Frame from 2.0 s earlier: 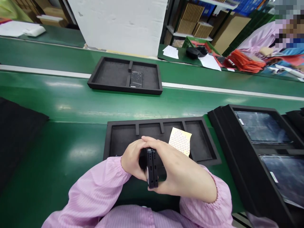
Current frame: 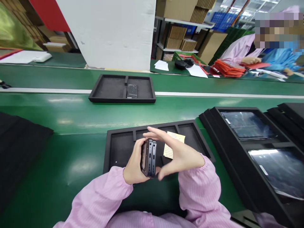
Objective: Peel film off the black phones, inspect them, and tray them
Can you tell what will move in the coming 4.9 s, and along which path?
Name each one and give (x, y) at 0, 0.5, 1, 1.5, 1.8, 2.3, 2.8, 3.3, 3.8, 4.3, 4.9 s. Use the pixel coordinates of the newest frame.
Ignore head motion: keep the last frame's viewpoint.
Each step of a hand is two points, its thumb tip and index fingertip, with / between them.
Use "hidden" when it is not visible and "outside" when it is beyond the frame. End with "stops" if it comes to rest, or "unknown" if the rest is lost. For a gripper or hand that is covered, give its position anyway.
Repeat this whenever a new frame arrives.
black phone: (148, 158) (150, 162) (151, 163) (151, 160) (150, 156) (151, 157) (150, 164) (150, 164) (150, 162) (150, 162) (151, 168)
black phone: (153, 158) (154, 161) (156, 162) (156, 159) (157, 154) (158, 155) (156, 164) (155, 164) (155, 161) (155, 162) (156, 168)
right hand: (152, 176)/(144, 137) (152, 180)/(140, 145) (151, 180)/(143, 142) (152, 179)/(142, 142) (153, 176)/(142, 140) (153, 177)/(143, 140) (151, 181)/(141, 143) (151, 183)/(141, 143) (149, 182)/(141, 142) (150, 184)/(141, 142) (151, 183)/(142, 146)

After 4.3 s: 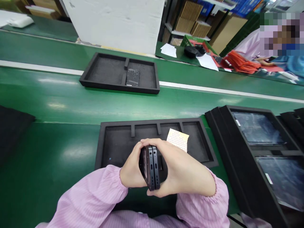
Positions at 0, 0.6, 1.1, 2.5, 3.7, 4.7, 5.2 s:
black phone: (150, 168) (151, 176) (150, 175) (146, 166) hidden hidden (123, 157)
black phone: (156, 168) (158, 176) (157, 175) (154, 165) (138, 174) (137, 161) (130, 156)
left hand: (160, 177)/(151, 143) (159, 176)/(153, 145) (160, 180)/(154, 145) (149, 164)/(157, 166) (119, 169)/(154, 161) (120, 151)/(150, 155) (126, 149)/(136, 139)
right hand: (149, 196)/(141, 144) (150, 194)/(142, 151) (149, 200)/(142, 148) (149, 208)/(143, 159) (143, 138)/(137, 135) (143, 132)/(141, 127) (129, 165)/(136, 131)

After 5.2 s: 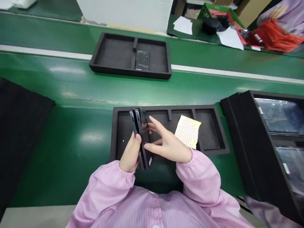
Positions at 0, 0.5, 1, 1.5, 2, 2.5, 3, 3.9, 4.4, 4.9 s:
black phone: (137, 139) (137, 138) (133, 134) (139, 141) (139, 143) (136, 141) (138, 136) (128, 142) stops
black phone: (145, 138) (157, 133) (156, 133) (152, 141) stops
left hand: (141, 131)/(148, 123) (139, 126)/(144, 125) (123, 129)/(141, 123) (129, 124)/(152, 133) (127, 125)/(152, 135) (135, 128)/(142, 124) (132, 133)/(135, 128) (125, 138)/(115, 122) (125, 108)/(125, 102) (118, 110)/(120, 106)
right hand: (143, 146)/(148, 116) (156, 135)/(155, 127) (158, 131)/(161, 118) (141, 114)/(137, 113) (150, 118)/(150, 119) (142, 118)/(139, 113) (144, 119)/(146, 100) (159, 124)/(159, 111) (157, 121)/(159, 112) (153, 125)/(155, 121)

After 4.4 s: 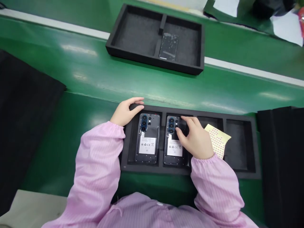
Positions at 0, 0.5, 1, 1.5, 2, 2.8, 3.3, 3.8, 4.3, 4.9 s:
left hand: (143, 106)/(143, 98) (135, 108)/(138, 102) (132, 104)/(135, 100) (132, 104)/(135, 100) (129, 102)/(133, 98) (130, 103)/(133, 98) stops
right hand: (178, 127)/(182, 117) (173, 131)/(175, 126) (187, 123)/(187, 116) (183, 122)/(183, 118) (184, 123)/(182, 118) (184, 126)/(183, 117) (183, 127)/(183, 116) (170, 144)/(167, 131) (138, 181)/(139, 167) (136, 184)/(134, 175)

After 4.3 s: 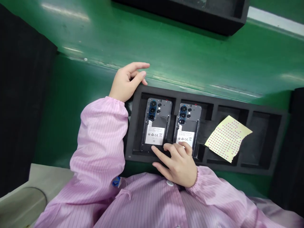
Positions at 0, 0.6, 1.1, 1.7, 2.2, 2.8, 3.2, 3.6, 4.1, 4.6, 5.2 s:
left hand: (145, 73)/(150, 67) (147, 72)/(150, 67) (147, 74)/(148, 67) (144, 75)/(147, 67) (145, 76)/(147, 68) (144, 75)/(146, 66) (142, 76)/(144, 67) (141, 77)/(144, 66) (143, 77)/(145, 68) stops
right hand: (155, 160)/(153, 147) (152, 163)/(149, 154) (183, 164)/(177, 158) (187, 161)/(184, 155) (186, 166)/(182, 157) (191, 168)/(186, 161) (192, 165)/(187, 157) (196, 168)/(193, 160) (198, 151)/(198, 139) (193, 123)/(200, 112) (196, 133)/(198, 123)

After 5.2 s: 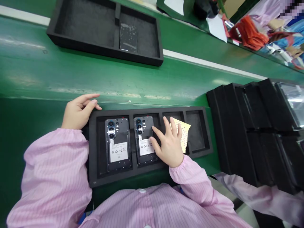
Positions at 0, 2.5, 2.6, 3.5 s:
black phone: (128, 38) (128, 38) (133, 37) (92, 25)
yellow sticker sheet: (180, 134) (168, 48) (165, 50) (159, 45)
right hand: (150, 136)/(152, 127) (143, 41)/(146, 41) (138, 40)/(141, 40) (91, 15)/(93, 12)

